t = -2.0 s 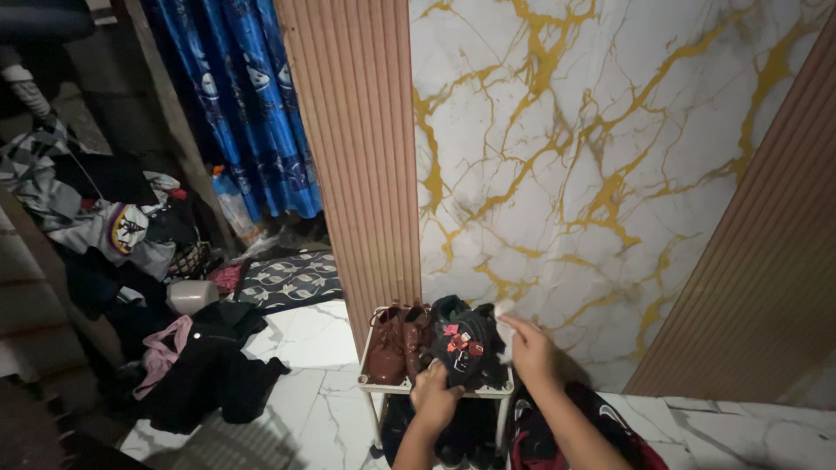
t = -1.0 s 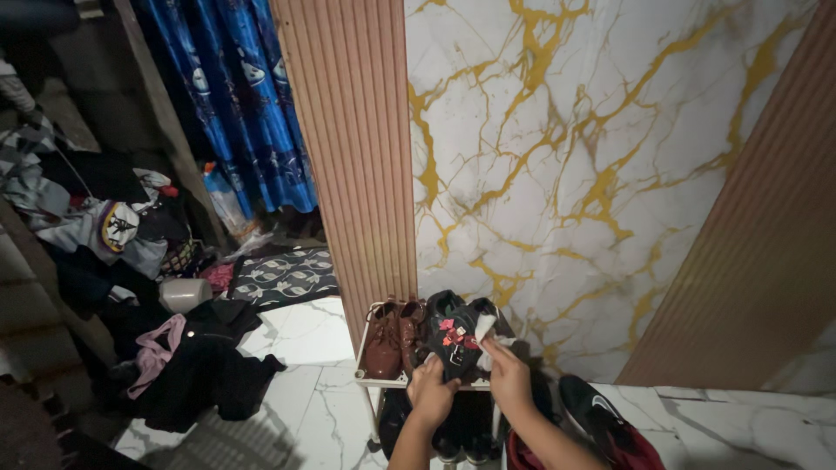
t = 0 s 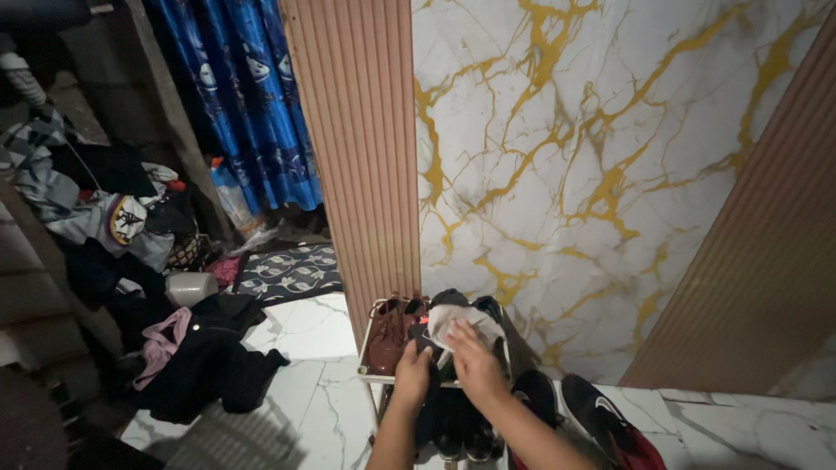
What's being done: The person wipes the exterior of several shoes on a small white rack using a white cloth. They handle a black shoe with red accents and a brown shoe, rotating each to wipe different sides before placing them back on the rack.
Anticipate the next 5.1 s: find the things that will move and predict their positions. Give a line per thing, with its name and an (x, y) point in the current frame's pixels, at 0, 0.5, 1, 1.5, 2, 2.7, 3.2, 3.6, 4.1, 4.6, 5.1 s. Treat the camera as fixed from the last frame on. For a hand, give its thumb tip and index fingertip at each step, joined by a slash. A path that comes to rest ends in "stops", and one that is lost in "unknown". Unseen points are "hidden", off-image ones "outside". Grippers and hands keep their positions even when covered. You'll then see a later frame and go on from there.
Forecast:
black clog with red and pink charms: (426, 333) (437, 324) (439, 326) (436, 325) (436, 323) (450, 332) (451, 336) (454, 337) (450, 349) (452, 324) (454, 333)
white wiping cloth: (460, 321) (446, 342) (458, 355) (438, 345) (441, 351) (482, 311) (475, 317) (478, 335) (440, 338) (431, 347) (450, 357)
left hand: (429, 350)/(430, 340) (425, 350)/(428, 341) (427, 349)/(429, 343) (426, 349)/(429, 344) (426, 347)/(425, 345) (447, 363)/(435, 351) (453, 372)/(431, 341) (455, 373)/(433, 342) (458, 379)/(435, 350) (453, 371)/(441, 368) (428, 354)/(444, 351)
right hand: (459, 353)/(448, 335) (463, 366)/(448, 352) (452, 382)/(446, 371) (461, 363)/(450, 353) (455, 368)/(443, 359) (494, 325)/(486, 304) (484, 346)/(472, 324) (493, 365)/(475, 342) (471, 339)/(452, 324) (445, 363)/(431, 347) (461, 379)/(446, 370)

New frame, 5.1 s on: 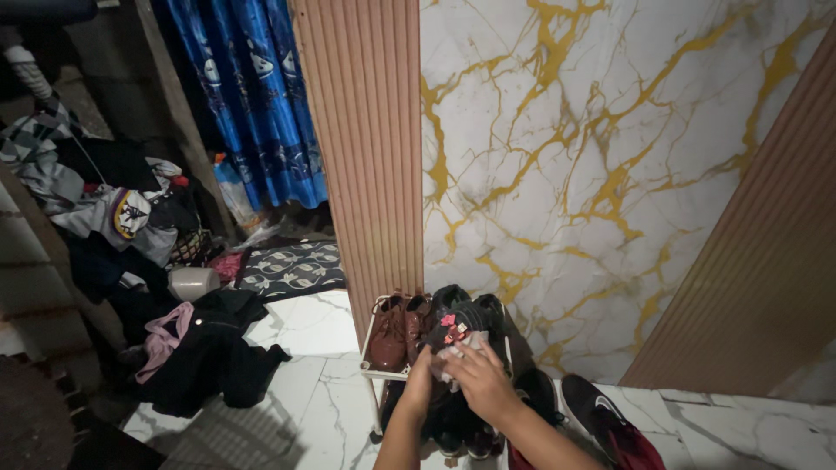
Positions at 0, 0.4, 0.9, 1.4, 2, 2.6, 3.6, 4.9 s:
black clog with red and pink charms: (456, 330) (456, 333) (458, 334) (444, 330) (443, 345) (409, 350) (415, 353) (420, 355)
white wiping cloth: (452, 354) (463, 361) (507, 358) (528, 349) (500, 302) (443, 332) (439, 340) (435, 360)
left hand: (430, 351)/(446, 348) (428, 347)/(452, 353) (437, 342)/(430, 342) (440, 348)/(432, 331) (438, 367)/(424, 351) (430, 369)/(426, 368) (420, 363)/(423, 371) (420, 364)/(424, 368)
right hand: (462, 376)/(448, 366) (468, 387)/(456, 378) (527, 351)/(519, 345) (560, 326)/(552, 320) (510, 309)/(508, 299) (440, 365)/(426, 346) (435, 375)/(431, 375) (441, 364)/(438, 359)

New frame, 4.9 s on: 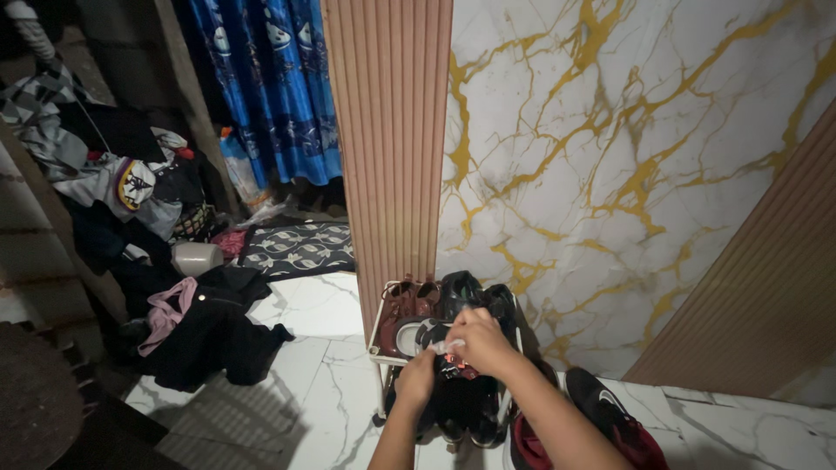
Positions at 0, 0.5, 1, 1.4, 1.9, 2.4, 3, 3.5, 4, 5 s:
black clog with red and pink charms: (428, 339) (438, 342) (428, 340) (429, 340) (435, 341) (438, 342) (423, 340) (445, 345) stops
white wiping cloth: (447, 346) (455, 315) (449, 342) (452, 335) (455, 333) (459, 325) (436, 337) (466, 321) (480, 328) (503, 318)
right hand: (452, 350)/(450, 345) (461, 312)/(463, 309) (451, 347)/(450, 343) (451, 340)/(452, 331) (458, 335)/(464, 321) (463, 328)/(464, 318) (449, 348)/(437, 335) (486, 341)/(465, 329) (493, 352)/(476, 340) (528, 320)/(511, 302)

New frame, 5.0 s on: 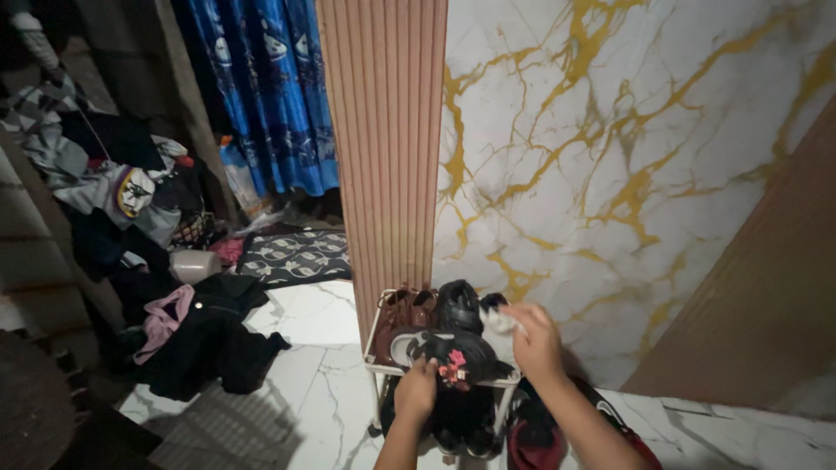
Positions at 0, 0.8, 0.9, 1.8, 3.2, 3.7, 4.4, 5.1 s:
black clog with red and pink charms: (445, 354) (431, 364) (432, 364) (441, 362) (441, 348) (448, 349) (459, 354) (446, 334)
white wiping cloth: (499, 326) (437, 348) (440, 348) (477, 353) (468, 334) (489, 366) (517, 326) (473, 333)
left hand: (431, 362)/(427, 359) (426, 360)/(423, 378) (426, 361)/(424, 380) (426, 358)/(427, 374) (432, 330)/(424, 353) (431, 330)/(423, 351) (442, 346)/(433, 350) (450, 369)/(448, 338)
right hand: (524, 329)/(507, 311) (462, 356)/(437, 350) (469, 360)/(442, 353) (507, 385)/(489, 374) (480, 358)/(466, 341) (500, 401)/(485, 385) (535, 341)/(522, 327) (478, 373)/(461, 354)

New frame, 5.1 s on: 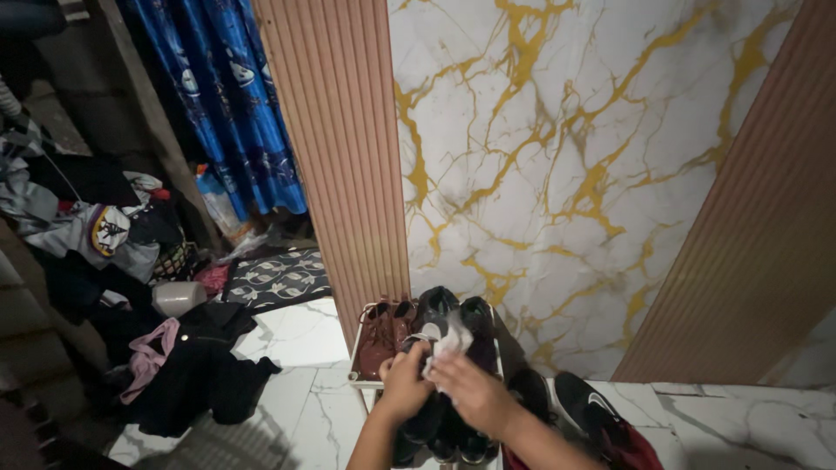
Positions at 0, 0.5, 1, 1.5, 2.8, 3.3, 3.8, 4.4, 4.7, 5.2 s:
black clog with red and pink charms: (427, 347) (428, 384) (427, 393) (428, 408) (424, 401) (415, 381) (427, 407) (422, 387) (424, 394) (408, 367)
white wiping cloth: (449, 345) (443, 323) (429, 329) (433, 342) (439, 357) (447, 386) (439, 362) (412, 324) (416, 337) (415, 377)
left hand: (433, 383)/(429, 351) (432, 388)/(425, 340) (428, 384)/(418, 339) (433, 379)/(419, 340) (414, 380)/(409, 340) (419, 379)/(405, 343) (418, 385)/(401, 343) (423, 385)/(411, 345) (421, 379)/(404, 343) (409, 373)/(400, 343)
right hand: (456, 385)/(438, 368) (451, 358)/(436, 333) (435, 346)/(432, 335) (438, 382)/(434, 374) (448, 397)/(426, 380) (455, 432)/(434, 418) (466, 340)/(452, 330) (434, 352)/(419, 329) (445, 372)/(420, 349) (446, 411)/(420, 400)

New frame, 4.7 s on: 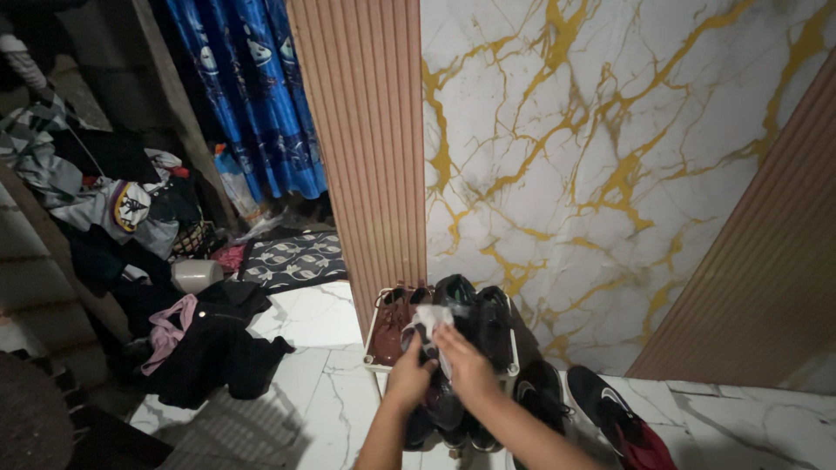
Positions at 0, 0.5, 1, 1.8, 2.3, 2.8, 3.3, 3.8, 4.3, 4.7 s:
black clog with red and pink charms: (438, 379) (422, 351) (422, 342) (436, 339) (438, 329) (442, 343) (448, 325) (446, 344) (444, 336) (440, 341)
white wiping cloth: (432, 321) (430, 361) (496, 335) (436, 322) (444, 348) (443, 313) (439, 337) (451, 314) (445, 333) (454, 297)
left hand: (435, 363)/(419, 327) (423, 357)/(415, 326) (383, 327)/(399, 335) (418, 338)/(429, 337) (429, 344)/(441, 340) (445, 356)/(438, 352) (434, 363)/(446, 358) (451, 363)/(448, 369) (443, 364)/(455, 359) (448, 364)/(442, 373)
right hand: (460, 358)/(436, 333) (460, 396)/(435, 384) (527, 344)/(510, 336) (455, 347)/(435, 325) (469, 387)/(442, 368) (477, 340)/(450, 319) (447, 378)/(431, 355) (485, 340)/(467, 317) (439, 375)/(425, 352) (467, 334)/(446, 309)

